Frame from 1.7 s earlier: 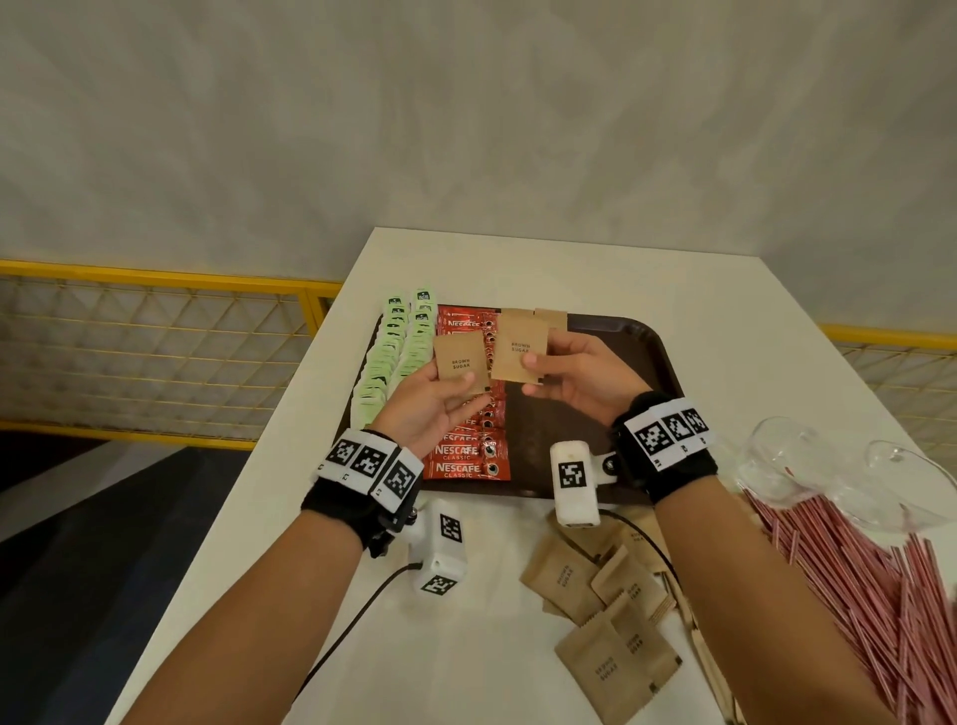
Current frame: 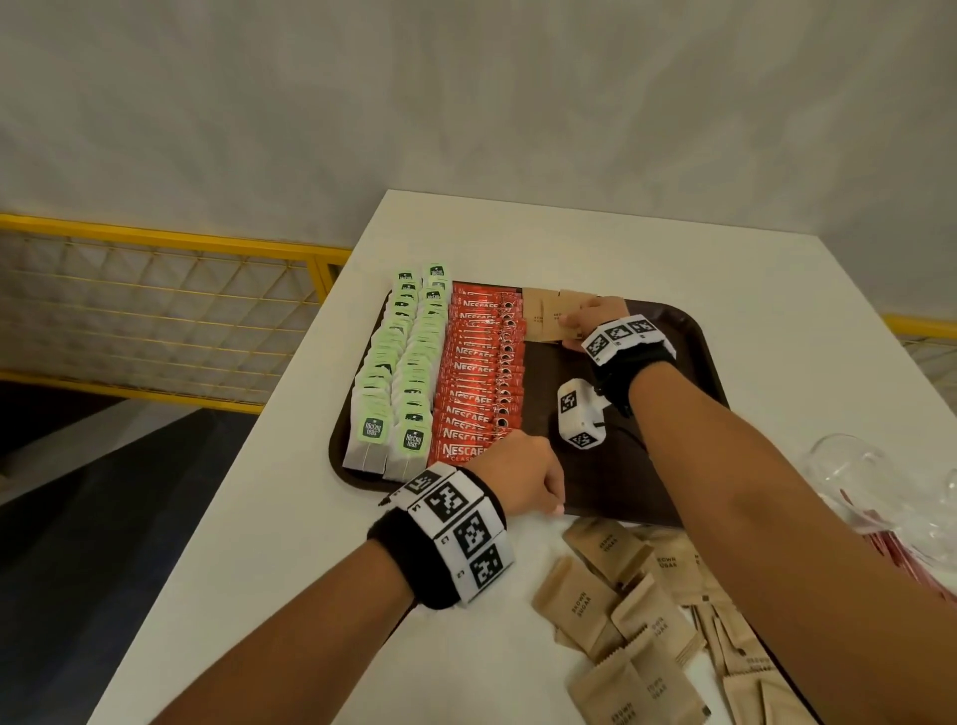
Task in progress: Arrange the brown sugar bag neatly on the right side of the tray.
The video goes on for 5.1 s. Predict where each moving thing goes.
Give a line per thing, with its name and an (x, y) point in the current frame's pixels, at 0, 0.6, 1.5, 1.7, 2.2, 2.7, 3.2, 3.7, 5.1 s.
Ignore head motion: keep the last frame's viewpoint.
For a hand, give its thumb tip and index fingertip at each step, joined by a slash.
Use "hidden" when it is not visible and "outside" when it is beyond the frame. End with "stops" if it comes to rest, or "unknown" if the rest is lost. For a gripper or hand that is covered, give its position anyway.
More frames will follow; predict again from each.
bunch of brown sugar packets: (621, 616) (621, 616) (621, 616) (618, 616) (619, 597) (619, 596) (627, 605) (622, 606) (529, 502)
left hand: (562, 499)/(560, 495) (564, 499)/(560, 494) (569, 521)/(574, 490) (608, 635)/(653, 545) (578, 660)/(628, 555) (585, 662)/(618, 572) (589, 671)/(598, 586) (592, 641)/(591, 574) (570, 497)/(592, 489)
right hand: (559, 322)/(566, 318) (569, 326)/(588, 331) (635, 368)/(632, 365) (694, 520)/(694, 494) outside/(723, 638) outside/(734, 643) outside/(744, 680) outside (555, 563)/(586, 452)

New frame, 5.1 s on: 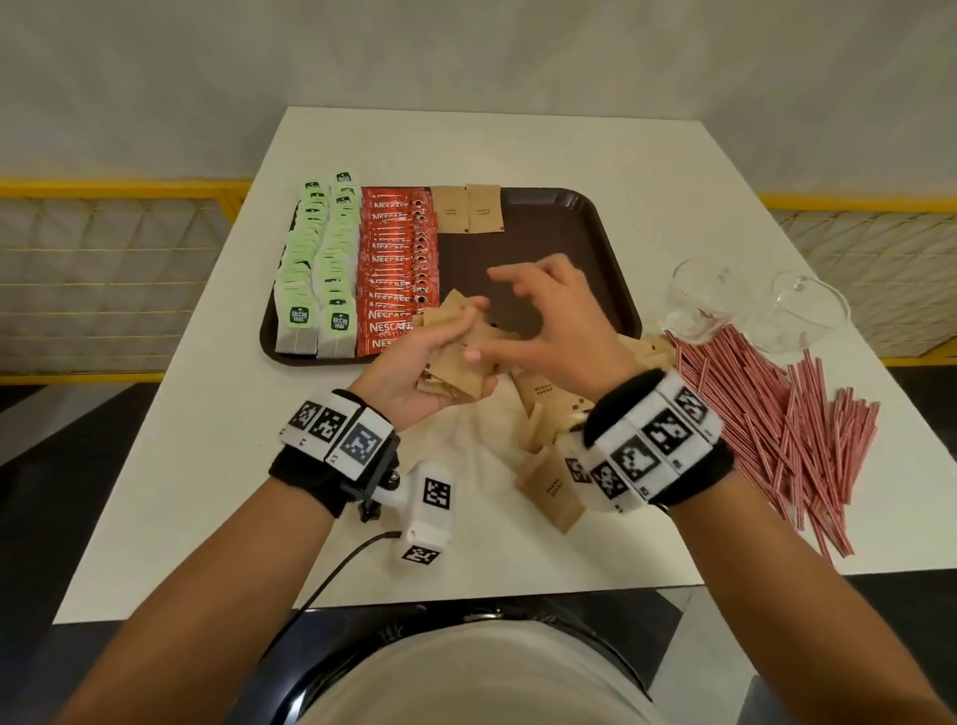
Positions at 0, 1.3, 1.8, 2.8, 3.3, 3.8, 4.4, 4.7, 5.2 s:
bunch of brown sugar packets: (455, 350) (438, 366) (453, 321) (390, 299) (378, 273) (368, 247) (374, 239) (381, 238) (375, 230)
brown sugar packet: hidden hidden (477, 317) (442, 275) (465, 214) (456, 219) (440, 191) stops
brown sugar packet: hidden hidden hidden hidden hidden (388, 238) (401, 259) (411, 256) (442, 216)
left hand: (475, 311)/(492, 301) (450, 349)/(457, 317) (424, 283)/(450, 271) (410, 284)/(419, 265) unknown
right hand: (462, 349)/(482, 269) (510, 405)/(525, 374) (452, 328)/(467, 306) (451, 287)/(448, 290) (472, 219)/(474, 220) (460, 225)/(480, 225) (411, 218)/(409, 216) (412, 256)/(419, 232) (446, 208)/(450, 204)

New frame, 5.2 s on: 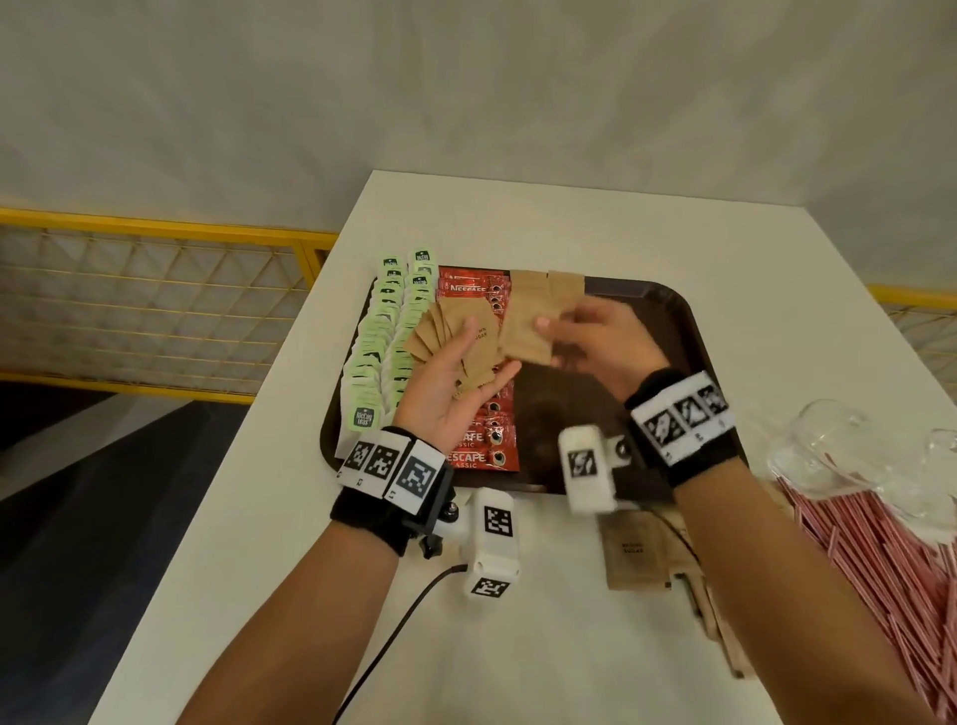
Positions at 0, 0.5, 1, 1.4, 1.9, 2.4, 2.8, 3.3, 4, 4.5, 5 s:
bunch of brown sugar packets: (455, 341) (449, 344) (463, 342) (458, 344) (456, 350) (447, 352) (435, 363) (434, 362) (453, 357) (469, 353) (461, 356)
brown sugar packet: (529, 330) (573, 313) (568, 314) hidden hidden hidden hidden hidden hidden hidden hidden
brown sugar packet: hidden (475, 337) (495, 332) (508, 337) (543, 321) (537, 334) (557, 319) (581, 300) (570, 320) hidden hidden
brown sugar packet: hidden hidden hidden hidden (499, 340) (503, 325) (529, 314) (530, 314) (530, 314) hidden hidden
brown sugar packet: hidden hidden hidden hidden hidden hidden hidden hidden hidden (510, 332) (544, 337)
left hand: (475, 325)/(484, 313) (465, 325)/(464, 308) (478, 322)/(487, 316) (484, 330)/(486, 316) (489, 332)/(485, 322) (473, 324)/(477, 319) (450, 329)/(455, 324) (458, 332)/(461, 327) (473, 325)/(474, 323) (486, 334)/(491, 319) (492, 345)/(488, 326)
right hand: (535, 324)/(540, 320) (572, 313)/(588, 303) (528, 287)/(534, 303) (505, 333)/(498, 325) (539, 313)/(526, 309) (523, 335)/(512, 329) (540, 319)/(564, 307) (576, 303)/(581, 303) (578, 318)/(594, 325) (495, 333)/(496, 338) (527, 333)/(520, 330)

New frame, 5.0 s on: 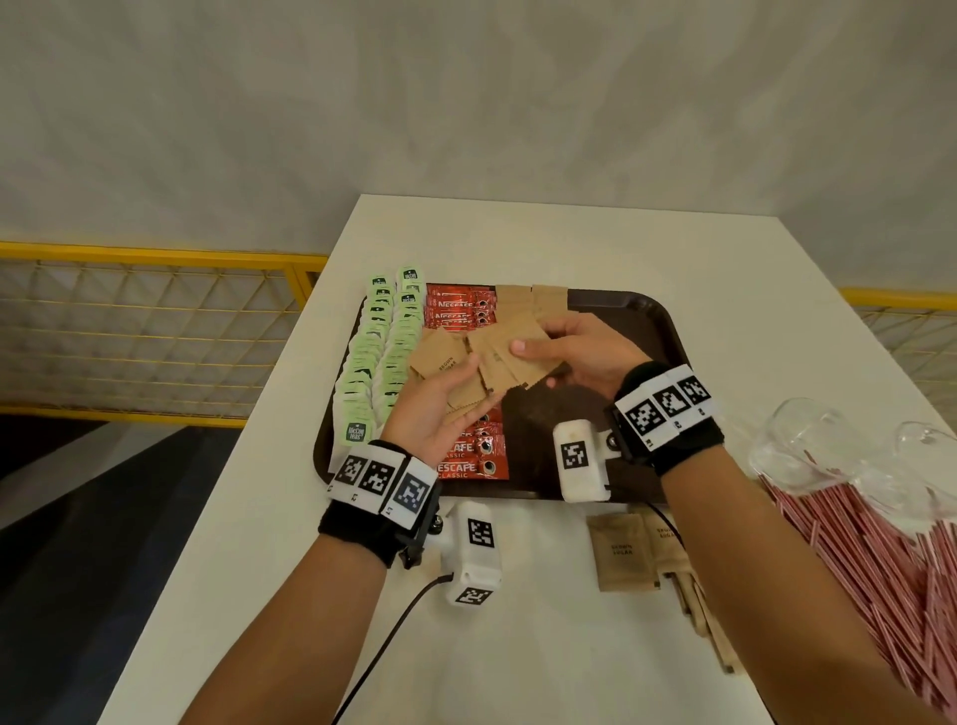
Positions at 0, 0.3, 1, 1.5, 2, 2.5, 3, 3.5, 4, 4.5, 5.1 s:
bunch of brown sugar packets: (449, 369) (427, 372) (427, 375) (431, 374) (447, 375) (471, 366) (464, 369) (454, 373) (454, 377) (447, 368) (436, 377)
brown sugar packet: (528, 348) (557, 325) (576, 321) (556, 335) (554, 340) hidden hidden hidden hidden hidden hidden
brown sugar packet: (496, 360) (527, 328) (516, 334) (516, 334) (516, 334) hidden hidden hidden hidden hidden hidden
brown sugar packet: hidden hidden hidden hidden hidden hidden (509, 355) (538, 370) (550, 351) (530, 362) (568, 342)
brown sugar packet: hidden hidden hidden hidden hidden hidden hidden (499, 366) (506, 379) (495, 378) (537, 346)
left hand: (478, 358)/(474, 340) (456, 352)/(459, 346) (456, 354)/(462, 349) (459, 351)/(465, 348) (466, 349)/(476, 347) (474, 345)/(492, 337) (487, 364)/(492, 347) (466, 345)/(480, 343) (488, 374)/(477, 353) (483, 367)/(475, 350) (444, 349)/(462, 356)
right hand: (511, 344)/(505, 342) (544, 326)/(549, 326) (571, 325)/(571, 324) (547, 339)/(570, 345) (553, 332)/(574, 345) (483, 351)/(484, 346) (504, 361)/(514, 352) (521, 356)/(514, 347) (528, 346)/(521, 329) (510, 373)/(500, 352) (549, 346)/(557, 342)

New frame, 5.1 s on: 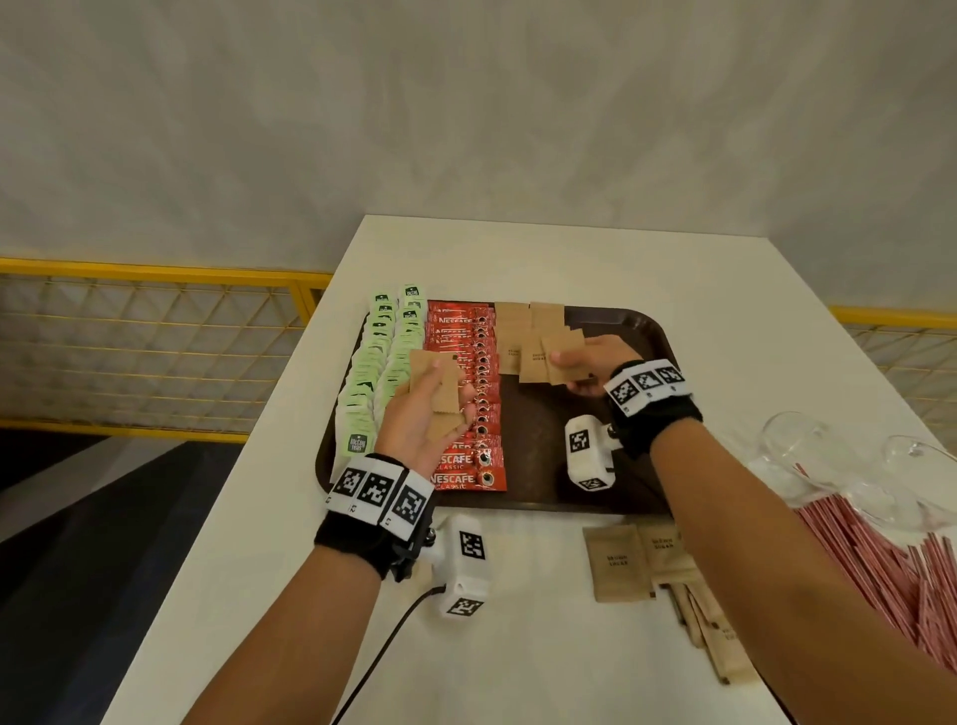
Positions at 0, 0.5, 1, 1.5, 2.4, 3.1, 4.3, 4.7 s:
brown sugar packet: (565, 356) (545, 353) (562, 365) (555, 359) hidden hidden hidden hidden
brown sugar packet: (534, 359) (514, 356) (515, 356) (515, 356) hidden hidden hidden hidden
brown sugar packet: hidden hidden hidden (437, 377) (496, 379) (549, 349) (535, 357) (560, 367)
brown sugar packet: hidden hidden hidden (446, 415) (454, 381) (495, 363) (510, 363) (519, 374)
left hand: (444, 361)/(462, 368) (440, 359)/(452, 359) (454, 358)/(465, 363) (444, 351)/(464, 361) (433, 338)/(458, 321) (496, 378)/(488, 352) (549, 499)/(552, 490) (556, 492)/(554, 476)
right hand: (547, 359)/(554, 356) (523, 359)/(543, 347) (555, 378)/(572, 370) (553, 362)/(577, 363) (503, 376)/(487, 370) (553, 349)/(552, 338) (527, 364)/(544, 352) (553, 376)/(570, 370)

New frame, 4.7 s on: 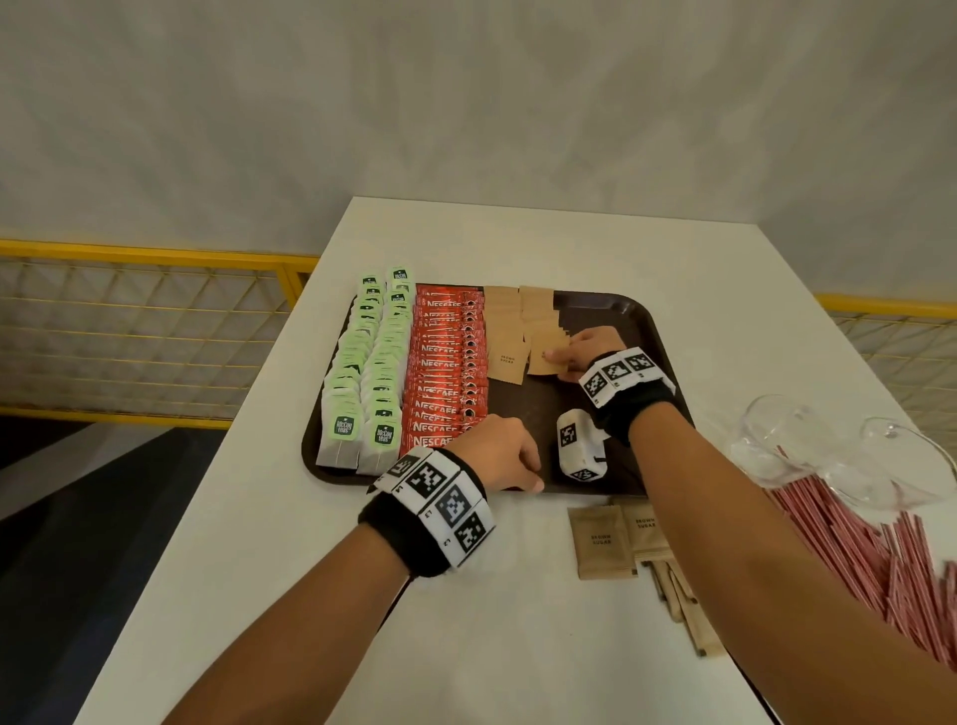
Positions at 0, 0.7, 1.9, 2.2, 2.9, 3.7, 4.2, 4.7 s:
left hand: (541, 474)/(539, 459) (529, 382)/(511, 363) (551, 378)/(534, 351) (556, 367)/(543, 341) (547, 369)/(536, 336) (538, 370)/(529, 329) (649, 507)/(645, 461) (602, 575)/(621, 532)
right hand: (540, 360)/(557, 354) (543, 355)/(566, 351) (560, 318)/(562, 301) (564, 314)/(566, 285) (568, 342)/(565, 313) (570, 345)/(565, 331) (689, 438)/(683, 414) (686, 547)/(667, 528)

